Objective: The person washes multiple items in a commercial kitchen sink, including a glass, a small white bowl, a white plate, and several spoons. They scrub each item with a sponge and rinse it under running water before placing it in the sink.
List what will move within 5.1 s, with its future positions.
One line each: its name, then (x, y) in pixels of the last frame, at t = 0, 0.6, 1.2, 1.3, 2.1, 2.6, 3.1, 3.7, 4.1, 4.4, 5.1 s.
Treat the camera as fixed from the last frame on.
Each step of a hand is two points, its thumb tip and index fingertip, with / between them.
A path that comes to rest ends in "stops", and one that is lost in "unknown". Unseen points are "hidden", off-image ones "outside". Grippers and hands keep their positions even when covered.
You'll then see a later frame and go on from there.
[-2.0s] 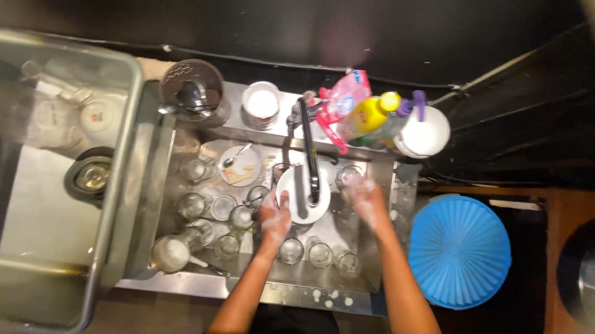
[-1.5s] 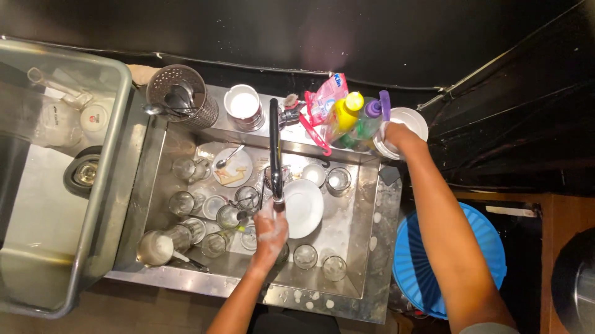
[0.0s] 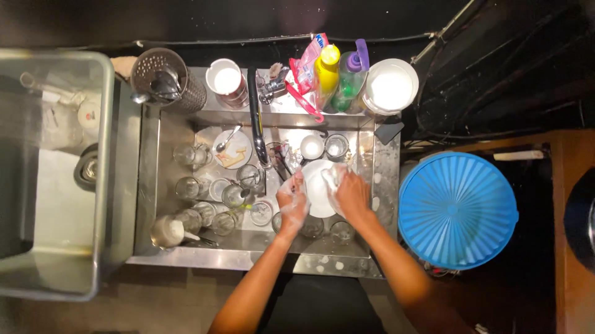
small white saucer: (321, 188) (293, 180) (297, 180) (302, 186) (306, 185) (308, 187) (302, 179) (291, 183) (297, 196) (294, 196) (291, 198)
soapy yellow sponge: (333, 177) (300, 196) (287, 190) (290, 176) (311, 177) (293, 180) (297, 196) (325, 188) (281, 212) (306, 183) (299, 199)
left hand: (299, 173)/(307, 185) (268, 163)/(281, 171) (269, 166)/(284, 174) (277, 174)/(289, 178) (284, 176)/(290, 177) (285, 179)/(288, 180) (273, 170)/(285, 171) (268, 178)/(268, 164) (303, 178)/(308, 192) (301, 183)/(304, 197) (290, 188)/(292, 201)
right hand: (330, 185)/(333, 173) (294, 202)/(292, 193) (284, 202)/(281, 193) (286, 187)/(288, 174) (308, 177)/(314, 172) (292, 184)/(296, 173) (301, 195)/(303, 183) (308, 185)/(307, 179) (276, 201)/(282, 199) (300, 172)/(306, 169) (298, 200)/(299, 178)

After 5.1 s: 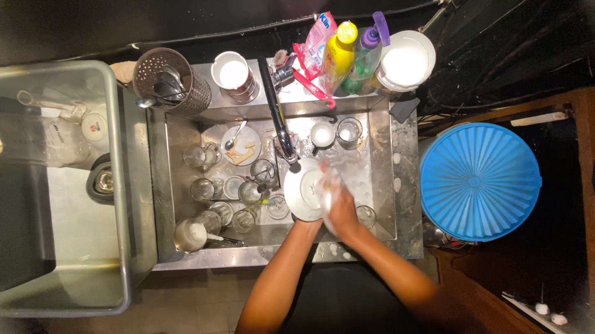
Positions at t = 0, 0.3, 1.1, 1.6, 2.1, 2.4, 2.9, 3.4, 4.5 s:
small white saucer: (310, 190) (316, 178) (336, 179) (326, 180) (328, 185) (310, 182) (345, 173) (351, 168) (346, 164)
white plate: (241, 145) (241, 145) (241, 145) (241, 145) (241, 145) (241, 145) (241, 145) (241, 145) (233, 159)
soapy yellow sponge: (325, 190) (303, 194) (351, 190) (343, 156) (341, 169) (331, 187) (360, 196) (361, 191) (244, 143)
small metal spoon: (235, 136) (235, 136) (235, 136) (235, 136) (235, 136) (235, 136) (235, 136) (235, 136) (228, 153)
left hand: (307, 181)/(310, 193) (318, 174)/(320, 186) (310, 160)/(312, 163) (304, 170)/(310, 173) (306, 175)/(314, 181) (289, 178)/(297, 176) (309, 181)/(305, 174) (244, 178)/(244, 170) (231, 175)/(225, 169)
right hand: (324, 192)/(323, 169) (300, 197)/(296, 185) (343, 177)/(346, 173) (333, 165)/(346, 142) (333, 173)/(338, 174) (320, 186)/(325, 182) (355, 183)/(357, 187) (358, 183)/(359, 188) (250, 145)/(249, 143)

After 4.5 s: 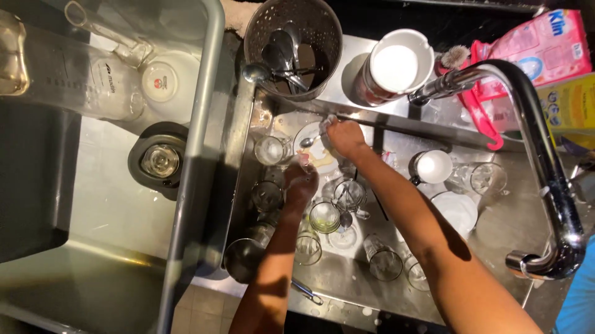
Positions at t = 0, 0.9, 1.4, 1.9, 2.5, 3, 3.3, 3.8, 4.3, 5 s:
white plate: (316, 147) (334, 147) (341, 150) (343, 134) (392, 178) (448, 201) (439, 194) (443, 204) (423, 196) (437, 211)
soapy yellow sponge: (328, 127) (375, 158) (404, 177) (428, 215) outside (584, 88) (570, 146) (466, 97) (468, 91) (414, 201)
small metal spoon: (314, 137) (379, 160) (395, 178) (423, 188) (444, 202) hidden hidden hidden hidden hidden
stained paper scrap: (323, 160) (369, 158) (383, 163) (387, 153) stops
left hand: (309, 166)/(303, 156) (323, 141)/(319, 143) (322, 143)/(318, 140) (326, 135)/(325, 132) (373, 178)/(368, 169) (422, 193)/(429, 180) (415, 188)/(422, 172) (417, 199)/(422, 182) (400, 193)/(404, 179) (408, 202)/(414, 187)
right hand: (334, 132)/(333, 128) (405, 169)/(405, 171) (408, 179)/(400, 174) (418, 199)/(418, 198) outside outside (544, 151)/(555, 145) (468, 88)/(473, 84) (483, 68)/(482, 43) (418, 198)/(420, 192)

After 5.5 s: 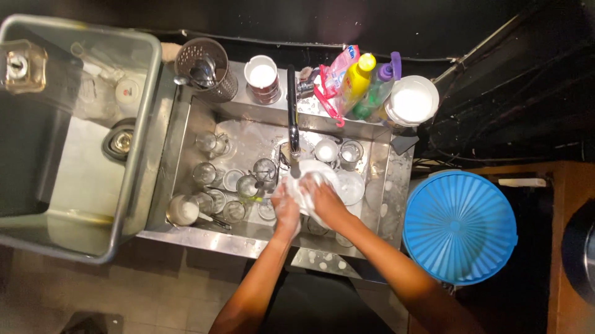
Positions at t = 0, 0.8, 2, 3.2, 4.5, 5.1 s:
white plate: (313, 186) (297, 184) (283, 179) (280, 170) (259, 194) (268, 199)
soapy yellow sponge: (305, 188) (290, 172) (281, 197) (277, 196) (271, 218) (268, 214)
left hand: (287, 181)/(297, 180) (271, 168)/(287, 170) (258, 167)/(272, 170) (251, 160)/(264, 171) (269, 191)/(283, 185) (272, 189)/(287, 193)
right hand: (313, 187)/(308, 174) (284, 173)/(295, 158) (278, 192)/(287, 188) (282, 183)/(281, 171) (267, 211)/(274, 206) (264, 205)/(269, 199)

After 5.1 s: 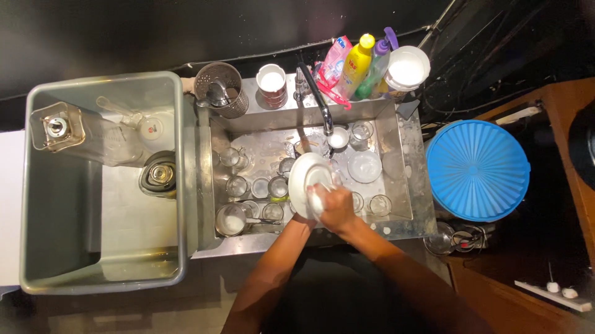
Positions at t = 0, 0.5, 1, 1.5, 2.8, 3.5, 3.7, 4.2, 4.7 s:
white plate: (312, 186) (313, 182) (314, 186) (318, 180) (328, 188) (320, 172) (312, 165) (310, 185) (300, 178)
soapy yellow sponge: (316, 199) (321, 206) (342, 193) (327, 176) (362, 187) (354, 177) (344, 180) (307, 178) (294, 190)
left hand: (314, 176)/(328, 175) (302, 174)/(324, 165) (306, 165)/(326, 163) (312, 166)/(333, 160) (308, 151)/(311, 169) (302, 164)/(304, 155) (296, 163)/(295, 152) (299, 176)/(303, 168) (278, 170)/(287, 167)
right hand: (311, 192)/(313, 186) (314, 198)/(314, 193) (339, 186)/(337, 172) (317, 172)/(314, 158) (357, 174)/(350, 178) (344, 167)/(344, 172) (334, 170)/(342, 173) (303, 173)/(310, 166) (299, 185)/(301, 174)

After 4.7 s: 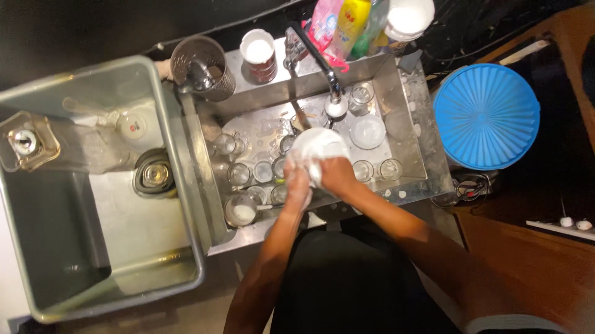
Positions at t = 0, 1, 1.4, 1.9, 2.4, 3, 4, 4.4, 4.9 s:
white plate: (320, 157) (320, 160) (339, 149) (389, 133) (399, 127) (383, 137) (372, 130) stops
soapy yellow sponge: (314, 171) (322, 170) (325, 157) (351, 137) hidden hidden (375, 165) (378, 167) hidden
left hand: (296, 152)/(304, 147) (300, 155)/(314, 156) (306, 148)/(319, 146) (335, 143)/(334, 138) (342, 144)/(343, 145) (339, 153)/(341, 164) (324, 148)/(323, 144) (317, 145)/(316, 140) (312, 163)/(312, 157)
right hand: (319, 164)/(319, 153) (324, 184)/(318, 165) (325, 161)/(326, 153) (342, 150)/(343, 140) (358, 153)/(355, 143) (378, 172)/(370, 161) (374, 155)/(370, 158) (373, 153)/(369, 154) (338, 149)/(338, 149)

